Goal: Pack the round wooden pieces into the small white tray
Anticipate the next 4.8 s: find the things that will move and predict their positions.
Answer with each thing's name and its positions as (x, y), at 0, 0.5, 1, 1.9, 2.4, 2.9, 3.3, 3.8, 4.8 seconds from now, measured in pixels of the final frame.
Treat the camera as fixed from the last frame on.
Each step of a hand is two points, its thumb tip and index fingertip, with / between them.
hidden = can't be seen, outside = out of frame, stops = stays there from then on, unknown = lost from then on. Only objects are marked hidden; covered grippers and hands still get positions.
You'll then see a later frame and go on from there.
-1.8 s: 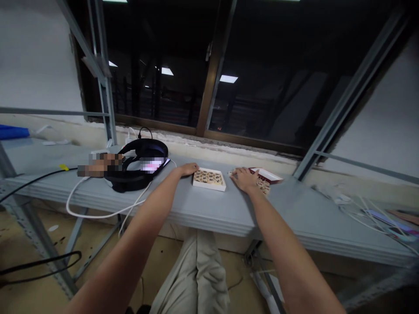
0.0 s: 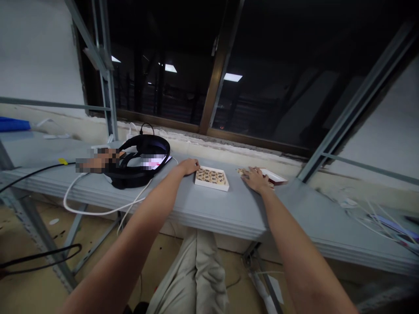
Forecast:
round wooden piece: hidden (231, 175) (219, 180) hidden hidden hidden hidden hidden hidden
round wooden piece: hidden hidden hidden hidden hidden (259, 192) (206, 165) hidden hidden
round wooden piece: hidden hidden hidden hidden hidden hidden hidden (268, 189) (212, 169)
left hand: (199, 166)/(197, 167) (192, 172)/(194, 168) (203, 165)/(201, 161) unknown
right hand: (243, 176)/(242, 172) (230, 175)/(232, 175) (223, 185)/(216, 180) (227, 177)/(224, 180) (259, 190)/(256, 183) (256, 191)/(256, 191) (208, 168)/(206, 164) (267, 190)/(265, 188) (213, 171)/(214, 168)

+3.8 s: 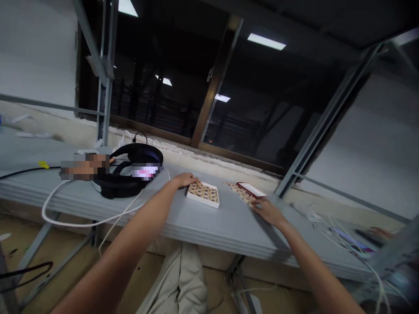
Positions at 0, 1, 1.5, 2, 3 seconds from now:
round wooden piece: (252, 204) (203, 182) hidden hidden hidden
right hand: (251, 205)/(250, 203) (203, 184)/(205, 181) (239, 196)/(237, 193) (238, 200)/(236, 194) (235, 195)/(233, 190)

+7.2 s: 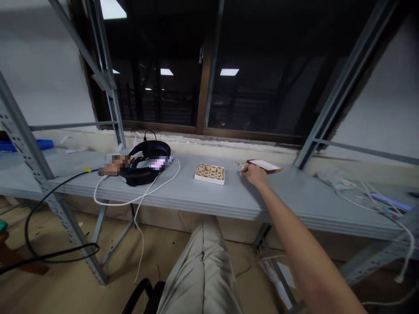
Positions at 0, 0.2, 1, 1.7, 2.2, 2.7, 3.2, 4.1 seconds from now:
round wooden piece: (242, 172) (226, 164) hidden hidden hidden hidden hidden hidden
round wooden piece: hidden hidden (248, 172) (219, 166) (215, 169) hidden hidden hidden
round wooden piece: hidden hidden hidden hidden hidden hidden (243, 169) (220, 169)
right hand: (243, 173)/(243, 172) (227, 165)/(226, 164) (249, 171)/(250, 167) (219, 166)/(221, 165) (214, 170)/(214, 171) (246, 167)/(246, 163) (243, 171)/(244, 170) (221, 171)/(222, 170)

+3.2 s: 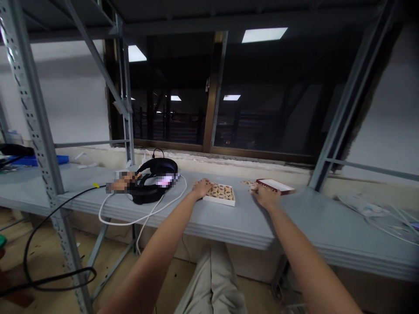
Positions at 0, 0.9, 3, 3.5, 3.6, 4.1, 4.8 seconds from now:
round wooden piece: (253, 189) (229, 188) hidden hidden hidden hidden hidden
right hand: (253, 191)/(255, 190) (230, 190)/(231, 189) (207, 182)/(210, 184) (207, 188)/(209, 191) (208, 189)/(210, 192) (233, 178)/(231, 179) (250, 189)/(249, 187)

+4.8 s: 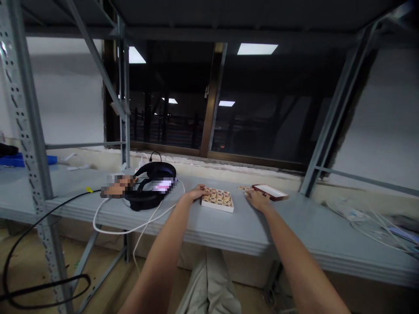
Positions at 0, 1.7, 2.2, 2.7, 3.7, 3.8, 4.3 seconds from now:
round wooden piece: hidden hidden (259, 197) (220, 197) hidden hidden hidden
round wooden piece: hidden hidden hidden hidden hidden (250, 192) (242, 188)
right hand: (247, 195)/(245, 192) (251, 196)/(254, 191) (261, 196)/(258, 195) (219, 200)/(219, 195) (251, 196)/(251, 192) (251, 195)/(250, 191) (242, 192)/(239, 186)

